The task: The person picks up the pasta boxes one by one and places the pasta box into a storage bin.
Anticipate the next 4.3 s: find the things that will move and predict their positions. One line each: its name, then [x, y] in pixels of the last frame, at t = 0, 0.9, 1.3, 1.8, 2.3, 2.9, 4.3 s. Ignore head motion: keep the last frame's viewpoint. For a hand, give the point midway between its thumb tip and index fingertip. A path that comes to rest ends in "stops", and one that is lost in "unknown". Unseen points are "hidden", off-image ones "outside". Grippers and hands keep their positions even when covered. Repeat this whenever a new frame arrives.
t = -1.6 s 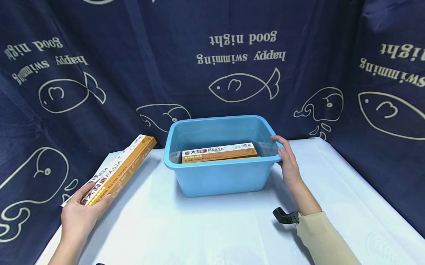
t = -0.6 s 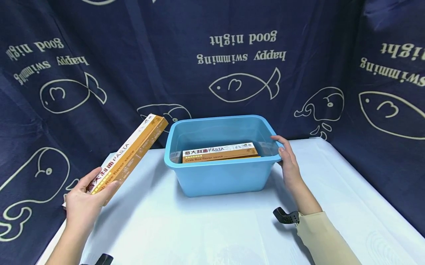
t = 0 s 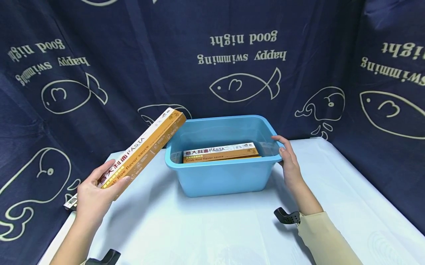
orange and white pasta box: [143, 150] [159, 147] [169, 144] [180, 140] [188, 136] [198, 132] [220, 136]
left hand: [120, 169] [135, 164] [144, 160] [156, 153] [163, 148] [173, 141] [193, 141]

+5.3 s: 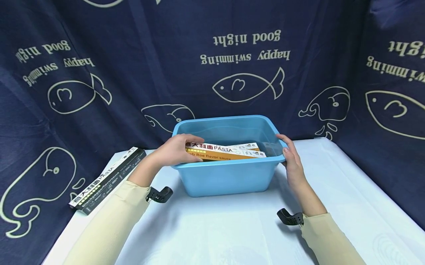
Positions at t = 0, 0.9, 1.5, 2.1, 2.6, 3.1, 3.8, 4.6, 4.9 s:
left hand: [203, 152] [207, 147] [203, 142] [192, 141] [185, 145] [182, 147] [146, 149] [117, 158] [109, 162]

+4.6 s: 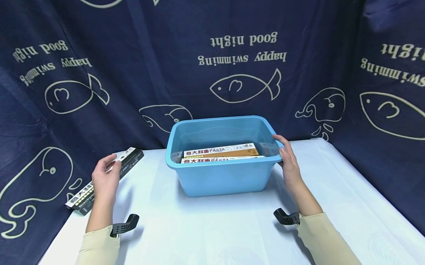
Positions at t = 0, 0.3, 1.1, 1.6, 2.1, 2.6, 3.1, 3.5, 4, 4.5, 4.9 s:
black and white pasta box: [106, 180] [106, 180] [106, 180] [106, 180] [106, 179] [106, 179] [109, 176] [111, 171] [115, 164] [120, 151] [125, 144]
left hand: [115, 158] [107, 162] [92, 174] [91, 181] [93, 185] [93, 189] [96, 186] [97, 181] [101, 176] [106, 166] [111, 159]

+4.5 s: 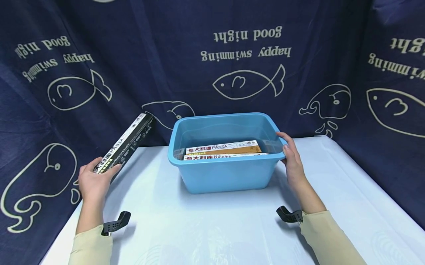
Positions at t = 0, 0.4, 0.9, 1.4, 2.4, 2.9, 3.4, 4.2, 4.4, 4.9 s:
black and white pasta box: [122, 148] [128, 141] [137, 135] [147, 133] [162, 135] [168, 133] [177, 131] [188, 129] [192, 130] [202, 130]
left hand: [109, 163] [114, 156] [122, 150] [131, 149] [143, 149] [148, 146] [155, 139] [165, 136] [169, 135] [178, 132]

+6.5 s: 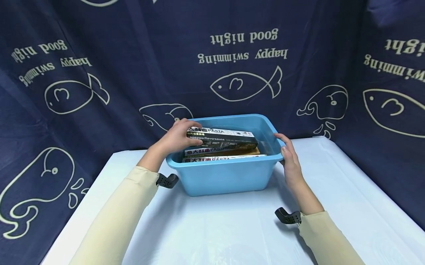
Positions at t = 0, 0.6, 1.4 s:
left hand: [203, 134] [207, 133] [198, 118]

